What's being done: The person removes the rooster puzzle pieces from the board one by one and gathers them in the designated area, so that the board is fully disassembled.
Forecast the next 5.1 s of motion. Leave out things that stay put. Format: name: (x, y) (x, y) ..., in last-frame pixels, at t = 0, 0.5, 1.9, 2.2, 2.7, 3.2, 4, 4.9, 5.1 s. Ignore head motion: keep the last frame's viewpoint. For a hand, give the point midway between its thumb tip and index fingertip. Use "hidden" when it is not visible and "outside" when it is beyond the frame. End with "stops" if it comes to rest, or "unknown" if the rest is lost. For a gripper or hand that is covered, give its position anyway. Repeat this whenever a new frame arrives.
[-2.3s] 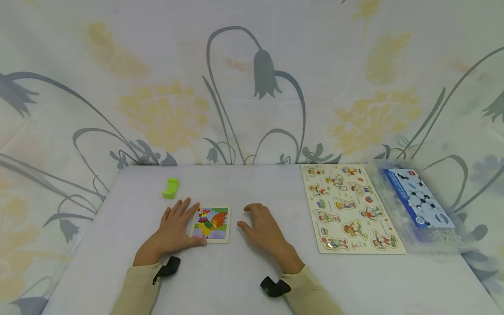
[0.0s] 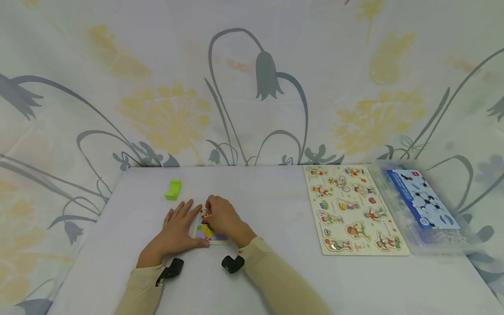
rooster head puzzle piece: (204, 215) (204, 215) (204, 215) (204, 215) (204, 215) (204, 215) (206, 215) (211, 206) (222, 197)
right hand: (207, 214) (209, 214) (208, 216) (208, 215) (208, 217) (208, 215) (210, 212) (215, 203) (226, 195)

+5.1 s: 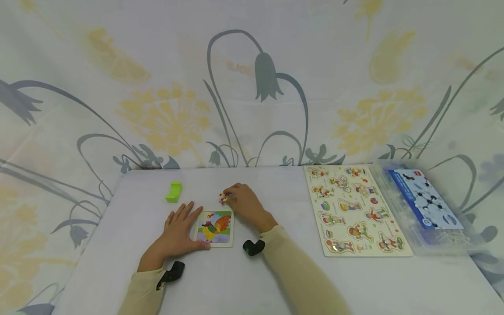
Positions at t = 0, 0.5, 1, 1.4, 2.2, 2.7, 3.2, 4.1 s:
rooster head puzzle piece: (223, 199) (229, 188) (235, 181) (236, 180) stops
right hand: (227, 197) (232, 187) (239, 180) (241, 177) (242, 176) (244, 176) (236, 193) (218, 218)

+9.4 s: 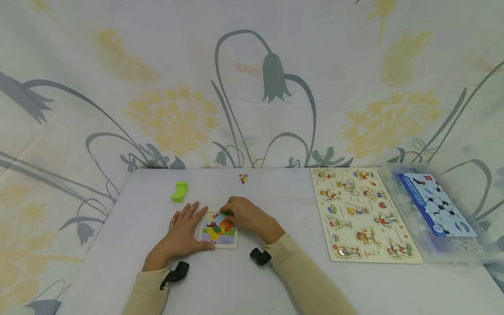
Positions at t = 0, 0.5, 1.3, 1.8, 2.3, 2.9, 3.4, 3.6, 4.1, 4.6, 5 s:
blue and green puzzle piece: (221, 217) (221, 217) (221, 216) (221, 217) (221, 216) (255, 191) (257, 185) (257, 181) stops
right hand: (225, 215) (226, 214) (226, 216) (225, 217) (226, 217) (260, 191) (261, 185) (261, 181) (260, 178) (259, 177) (264, 176)

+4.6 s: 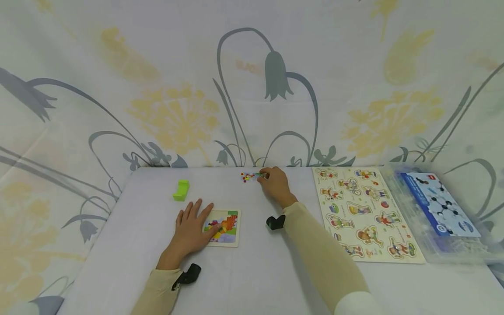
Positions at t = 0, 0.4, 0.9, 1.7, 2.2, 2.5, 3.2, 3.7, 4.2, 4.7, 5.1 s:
right hand: (261, 176) (265, 175) (244, 208) (237, 217) stops

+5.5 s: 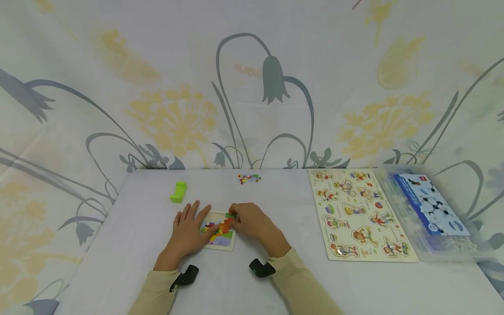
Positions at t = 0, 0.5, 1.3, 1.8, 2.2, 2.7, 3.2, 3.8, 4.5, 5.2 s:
green and red tail puzzle piece: (230, 219) (231, 217) (263, 188) (267, 179) stops
right hand: (232, 219) (234, 216) (266, 187) (270, 177) (269, 176) (270, 176) (265, 181) (215, 220) (212, 227) (213, 223)

